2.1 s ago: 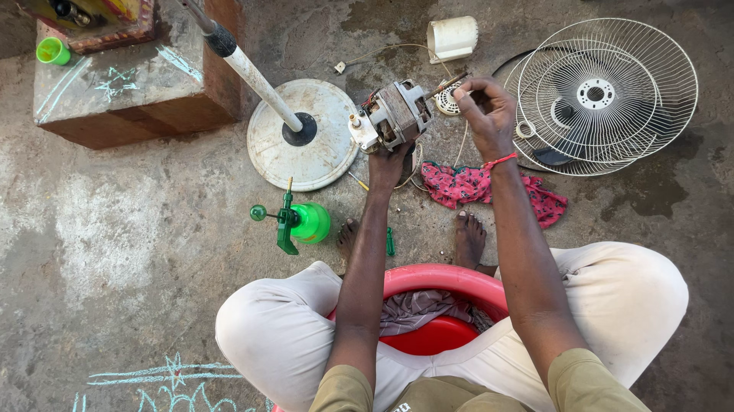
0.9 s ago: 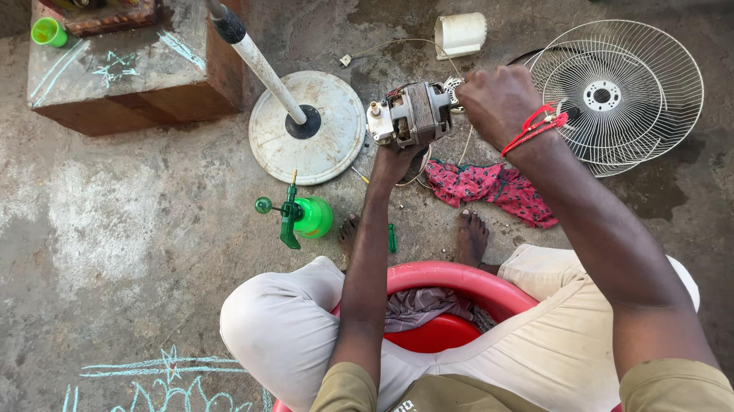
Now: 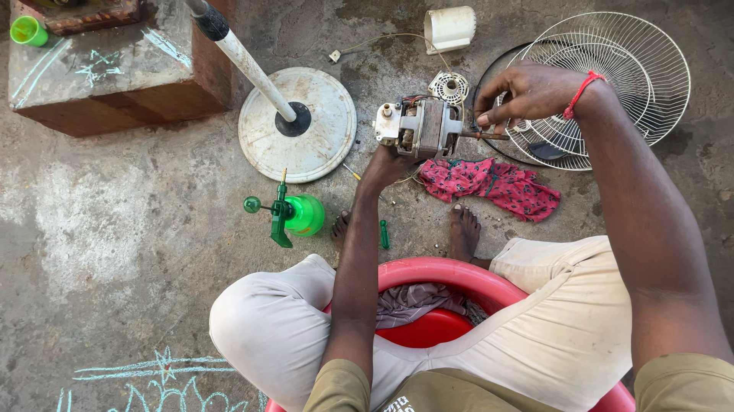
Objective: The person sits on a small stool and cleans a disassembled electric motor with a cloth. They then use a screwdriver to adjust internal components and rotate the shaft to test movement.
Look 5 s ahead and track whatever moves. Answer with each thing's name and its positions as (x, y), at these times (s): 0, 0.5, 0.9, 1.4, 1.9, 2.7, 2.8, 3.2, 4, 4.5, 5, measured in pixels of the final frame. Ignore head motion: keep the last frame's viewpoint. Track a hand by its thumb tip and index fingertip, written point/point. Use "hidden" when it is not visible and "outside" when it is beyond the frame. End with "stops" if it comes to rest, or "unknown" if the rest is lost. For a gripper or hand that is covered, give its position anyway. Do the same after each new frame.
metal electric fan motor: (427, 127) (398, 113) (397, 110) (402, 116) (405, 121) (390, 111) (390, 110) (402, 116) (397, 113) (404, 115) (408, 120)
left hand: (421, 155)/(420, 142) (406, 142)/(405, 127) (406, 140)/(404, 126) (409, 145)/(406, 130) (408, 150)/(408, 137) (399, 141)/(399, 128) (399, 140)/(399, 128) (410, 145)/(407, 131) (408, 142)/(405, 128) (410, 145)/(409, 131) (412, 147)/(410, 131)
right hand: (481, 125)/(482, 124) (455, 132)/(450, 137) (457, 129)/(453, 133) (465, 89)/(461, 88) (462, 78)/(457, 75) (455, 144)/(456, 149) (469, 136)/(465, 142) (460, 132)/(449, 74) (447, 106)/(446, 106) (453, 102)/(465, 102) (451, 109)/(471, 97)

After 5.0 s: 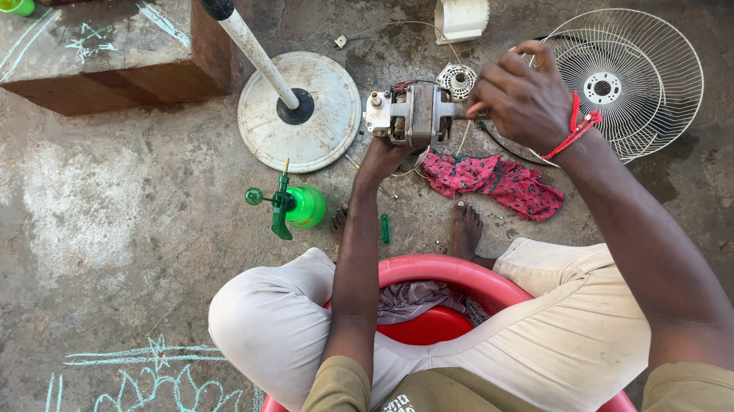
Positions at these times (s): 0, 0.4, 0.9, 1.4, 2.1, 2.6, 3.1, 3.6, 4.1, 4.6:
metal electric fan motor: (419, 114) (410, 110) (409, 111) (414, 114) (404, 106) (414, 115) (411, 113) (409, 112) (417, 115) (420, 125)
right hand: (466, 106)/(487, 95) (485, 115)/(492, 108) (473, 127)/(480, 101) (482, 101)/(483, 99) (471, 130)/(468, 136) (500, 87)/(494, 76) (461, 129)/(473, 113) (469, 117)/(469, 111) (473, 92)/(478, 96) (487, 97)/(487, 95)

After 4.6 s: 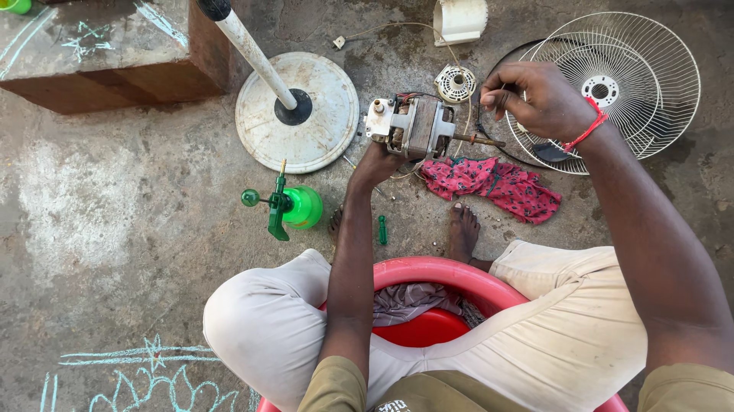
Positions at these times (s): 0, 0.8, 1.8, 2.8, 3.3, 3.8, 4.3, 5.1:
metal electric fan motor: (417, 126) (414, 125) (407, 108) (398, 104) (411, 106) (414, 103) (413, 100) (405, 101)
left hand: (412, 154)/(413, 138) (410, 152)/(411, 136) (414, 140)/(412, 125) (407, 135)/(407, 121) (414, 138)/(412, 126) (420, 134)/(416, 120) (419, 134)/(413, 118) (413, 133)/(408, 117)
right hand: (484, 98)/(484, 96) (465, 141)/(464, 149) (490, 84)/(491, 89) (492, 86)/(504, 74) (469, 109)/(465, 103) (471, 96)/(472, 89) (474, 88)/(473, 93) (455, 105)/(471, 81)

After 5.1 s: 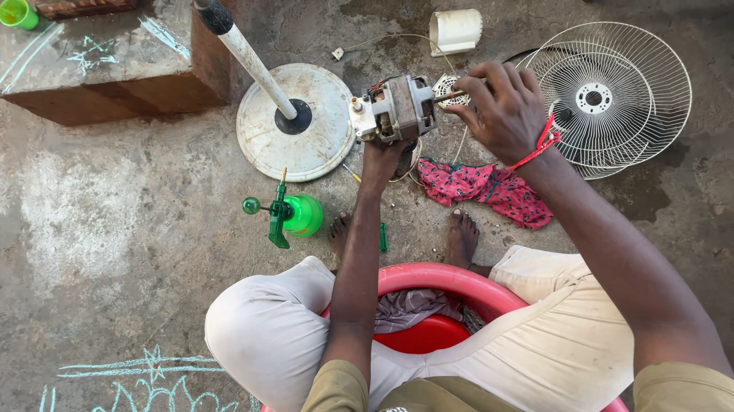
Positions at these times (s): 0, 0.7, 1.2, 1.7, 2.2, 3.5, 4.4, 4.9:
right hand: (449, 112)/(464, 89) (456, 100)/(468, 90) (455, 97)/(458, 99) (443, 84)/(466, 86) (453, 93)/(448, 90) (451, 94)/(453, 87) (466, 106)/(475, 95) (482, 89)/(473, 116)

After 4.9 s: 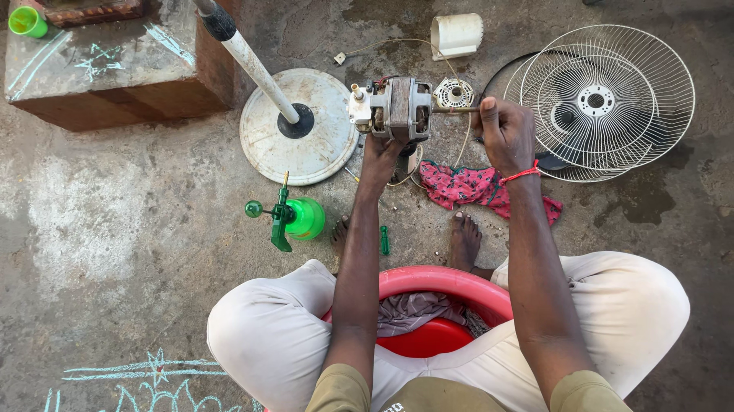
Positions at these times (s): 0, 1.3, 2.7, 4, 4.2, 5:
metal electric fan motor: (397, 109) (381, 103) (416, 108) (438, 115) (443, 111) (448, 107)
left hand: (405, 136)/(400, 121) (389, 130)/(362, 105) (424, 136)/(419, 122) (438, 145)/(426, 124) (435, 147)/(432, 140) (433, 152)/(426, 134)
right hand: (482, 95)/(474, 121) (445, 111)/(454, 127) (435, 124)/(441, 83) (428, 143)/(459, 70) (434, 140)/(464, 71) (433, 131)/(489, 74)

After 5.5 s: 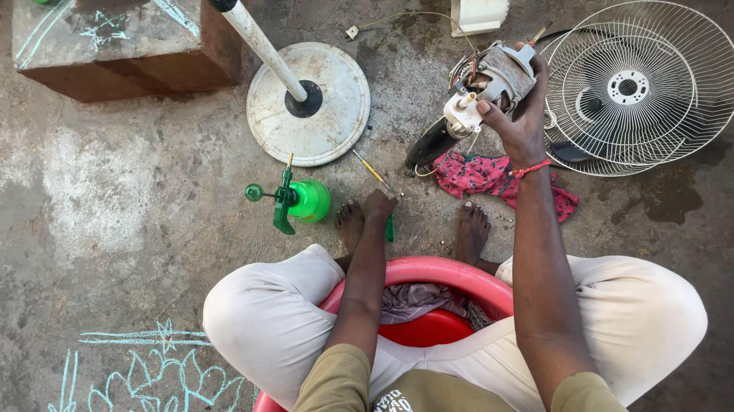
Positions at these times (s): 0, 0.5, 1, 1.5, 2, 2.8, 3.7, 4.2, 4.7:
metal electric fan motor: (498, 80) (488, 75) (489, 80) (495, 92) (495, 105) (491, 115) (480, 119) stops
yellow screwdriver shaft: (373, 172) (384, 158) (402, 188) (376, 122) (584, 46) outside outside outside outside
green screwdriver handle: (390, 228) (390, 228) (392, 231) (381, 144) (488, 76) (474, 87) (468, 91) (454, 99) (459, 93)
left hand: (400, 199)/(383, 196) (389, 176)/(385, 185) (396, 209)/(383, 201) (389, 140)/(368, 131) (494, 86)/(481, 48) outside (576, 41)/(579, 16) (552, 62)/(547, 45) (526, 69)/(528, 53)
right hand: (481, 106)/(524, 50) (471, 107)/(514, 48) (470, 106)/(518, 47) (495, 85)/(528, 46) (512, 78)/(495, 68) (490, 83)/(488, 80) (475, 91)/(476, 83) stops

